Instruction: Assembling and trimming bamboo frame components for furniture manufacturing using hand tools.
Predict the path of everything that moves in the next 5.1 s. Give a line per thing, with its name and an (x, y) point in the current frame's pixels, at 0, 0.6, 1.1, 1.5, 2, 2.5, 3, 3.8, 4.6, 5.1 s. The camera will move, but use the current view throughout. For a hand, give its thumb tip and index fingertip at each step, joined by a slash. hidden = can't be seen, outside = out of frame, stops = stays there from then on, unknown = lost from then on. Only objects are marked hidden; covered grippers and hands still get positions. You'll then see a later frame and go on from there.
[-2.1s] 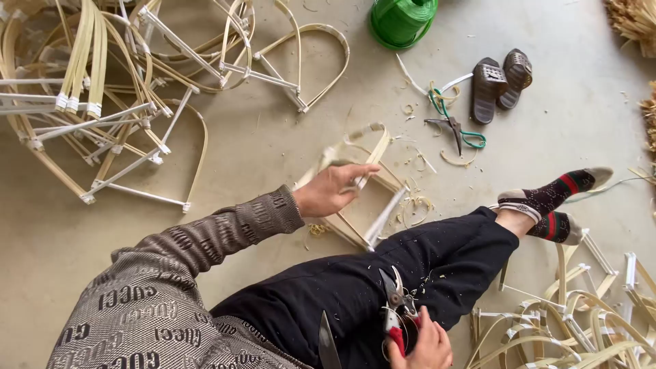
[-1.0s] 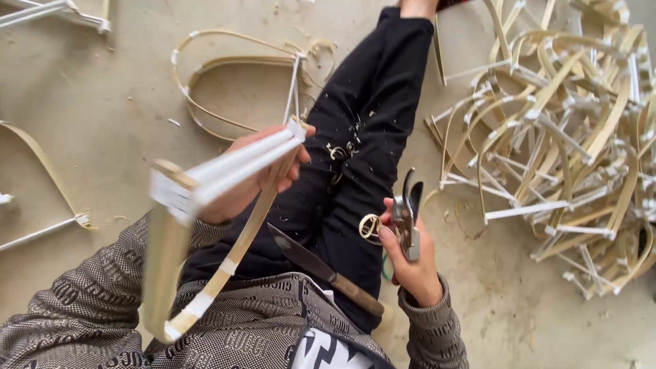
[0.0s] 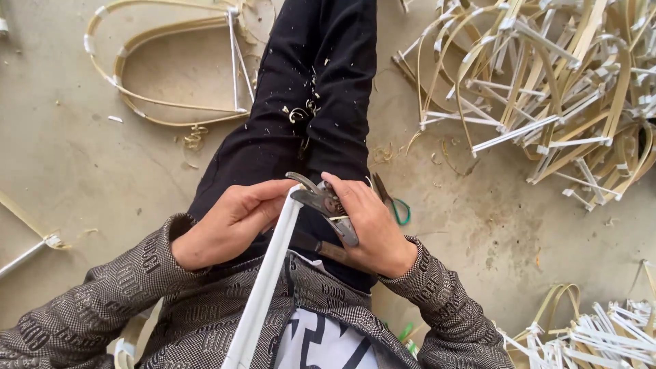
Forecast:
D-shaped bamboo frame with white crossbars: (231, 307) (241, 306) (206, 172) (256, 261) (228, 300) (241, 306) (237, 308) (210, 299) (229, 91) (276, 168)
red-handled pruning shears: (330, 207) (322, 196) (355, 151) (339, 160) (346, 178) (326, 197) (326, 208) (320, 166) (324, 126) (324, 126)
wooden-handled knife: (323, 249) (323, 249) (323, 249) (323, 249) (323, 249) (323, 249) (323, 249) (323, 249) (291, 236) (327, 238)
left hand: (283, 205)/(303, 189) (284, 200)/(302, 185) (124, 96)/(141, 53) (226, 322)/(276, 314) (265, 199)/(290, 177) (278, 196)/(294, 178) (281, 200)/(298, 179) (262, 186)/(279, 171) (89, 89)/(111, 93) (109, 151)/(170, 158)
right hand: (327, 228)/(328, 172) (322, 202)/(323, 175) (334, 180)/(334, 150) (311, 177)/(306, 151) (322, 199)/(322, 165) (375, 185)/(371, 162) (322, 221)/(326, 175) (318, 178)/(325, 160) (296, 248)/(284, 220) (291, 178)/(277, 159)

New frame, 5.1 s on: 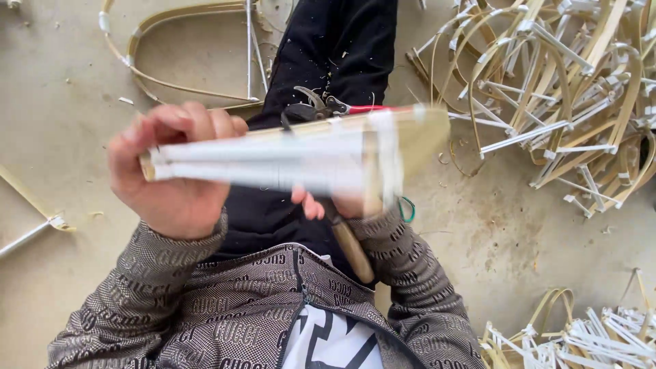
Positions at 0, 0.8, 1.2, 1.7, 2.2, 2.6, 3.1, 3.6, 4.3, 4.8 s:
D-shaped bamboo frame with white crossbars: (297, 154) (284, 170) (331, 205) (342, 222) (380, 250) (355, 264) (388, 264) (389, 256) (371, 277) (391, 283)
wooden-handled knife: (338, 228) (332, 243) (294, 230) (280, 236) (289, 239) (338, 238) (305, 259) (291, 257) (344, 235) (290, 268)
left hand: (128, 125)/(190, 137) (255, 165)/(271, 157) (269, 171)/(289, 166) (271, 181)/(289, 188) (275, 179)/(291, 180) (259, 201)/(277, 203) (266, 201)/(287, 204) (263, 205)/(284, 207) (270, 211)/(285, 207) (281, 211)/(302, 216)
right hand: (306, 165)/(293, 144) (318, 211)/(299, 203) (295, 226)/(287, 195) (281, 234)/(284, 188) (288, 231)/(277, 197) (317, 220)/(309, 199) (303, 239)/(301, 199) (291, 244)/(284, 202) (346, 214)/(339, 191) (292, 252)/(289, 216)

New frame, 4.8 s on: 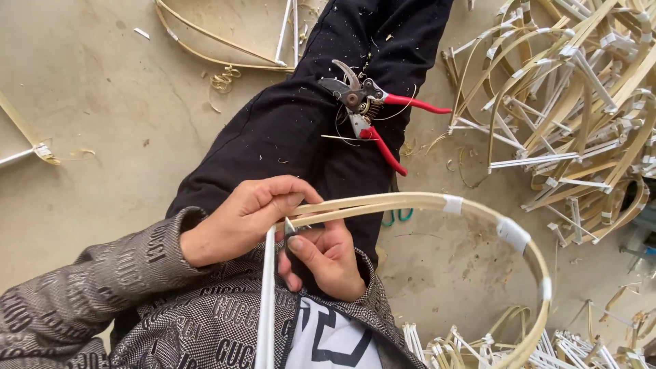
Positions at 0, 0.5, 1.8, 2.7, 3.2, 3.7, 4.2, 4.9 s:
D-shaped bamboo frame with white crossbars: (400, 292) (354, 282) (326, 285) (296, 304) (326, 296) (318, 299) (274, 310) (287, 301)
wooden-handled knife: (295, 256) (322, 252) (329, 235) (319, 263) (302, 266) (299, 266) (311, 265) (311, 254)
left hand: (299, 196)/(318, 205) (255, 208)/(276, 204) (233, 222)/(255, 213) (245, 243)/(241, 262) (266, 239)/(269, 254) (259, 241)/(265, 257) (200, 273)/(198, 288) (221, 260)/(226, 273)
right hand: (299, 240)/(300, 202) (327, 220)/(321, 219) (331, 217)/(324, 201) (327, 232)/(318, 232) (307, 248)/(305, 230) (301, 250)/(298, 230) (316, 245)/(306, 236) (314, 235)/(308, 228)

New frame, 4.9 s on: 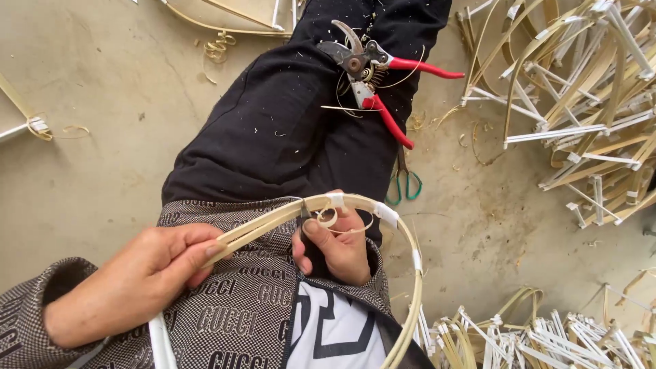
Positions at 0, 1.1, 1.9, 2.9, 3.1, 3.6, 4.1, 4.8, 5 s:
D-shaped bamboo frame with white crossbars: (287, 292) (254, 248) (148, 118) (245, 269) (246, 281) (241, 274) (234, 269) stops
wooden-handled knife: (312, 244) (296, 184) (384, 209) (276, 206) (275, 207) (271, 210) (278, 205) (274, 202) (301, 256)
left hand: (217, 251)/(223, 264) (270, 194)/(286, 187) (251, 174)/(274, 154) (264, 190)/(278, 190) (257, 199)/(271, 195) (254, 198)/(268, 194) (255, 199)/(267, 196) (253, 197)/(265, 191) (251, 204)/(265, 196)
right hand: (314, 224)/(308, 216) (294, 192)/(290, 183) (378, 155)/(403, 124) (279, 213)/(278, 175) (280, 215)/(271, 186) (278, 217)/(271, 183) (283, 212)/(273, 191) (276, 212)/(268, 188) (285, 211)/(275, 192)

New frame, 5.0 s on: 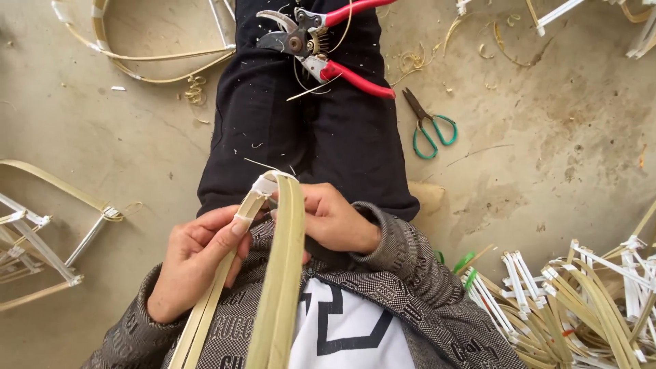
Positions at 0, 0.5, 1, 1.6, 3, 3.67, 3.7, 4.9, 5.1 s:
D-shaped bamboo frame with white crossbars: (251, 287) (250, 287) (247, 287) (252, 288) (235, 285) (232, 264) (258, 263) (311, 240) (296, 222)
wooden-handled knife: (313, 251) (312, 254) (308, 258) (268, 216) (307, 252) (299, 215) (307, 222) (296, 196) (298, 203)
left hand: (240, 224)/(260, 208) (241, 228)/(260, 212) (243, 228)/(261, 211) (244, 226)/(263, 211) (246, 220)/(267, 205) (255, 236)/(265, 230) (254, 228)/(267, 216) (242, 194)/(258, 183) (238, 190)/(255, 182)
right hand: (279, 216)/(264, 201) (276, 221)/(261, 207) (275, 226)/(258, 208) (273, 226)/(265, 208) (276, 222)/(262, 211) (288, 233)/(296, 174) (288, 232)/(291, 176) (288, 183)/(265, 160) (289, 193)/(277, 181)

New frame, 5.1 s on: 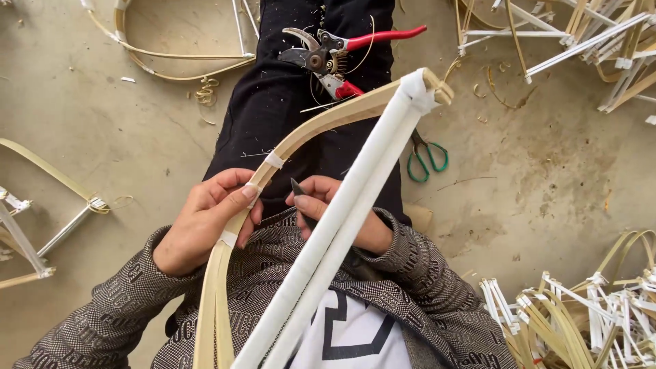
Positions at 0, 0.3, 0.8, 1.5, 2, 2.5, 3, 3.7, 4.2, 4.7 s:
D-shaped bamboo frame with white crossbars: (302, 225) (304, 228) (308, 250) (310, 253) (313, 253) (312, 248) (312, 253) (274, 204) (295, 173) (295, 178)
wooden-handled knife: (305, 207) (297, 218) (303, 232) (302, 234) (301, 239) (299, 239) (302, 239) (319, 232) (323, 249) (326, 252)
left hand: (251, 188)/(267, 183) (256, 190)/(270, 187) (248, 207)/(262, 204) (248, 205)/(260, 202) (251, 203)/(262, 199) (250, 202)/(260, 200) (251, 201)/(262, 199) (247, 208)/(260, 204) (256, 205)/(272, 193) (255, 197)/(264, 177)
right hand: (299, 196)/(287, 184) (283, 206)/(279, 172) (281, 210)/(269, 195) (277, 211)/(266, 192) (275, 212)/(268, 189) (274, 211)/(266, 190) (276, 212)/(267, 187) (303, 196)/(299, 160) (285, 209)/(276, 183) (283, 212)/(273, 185)

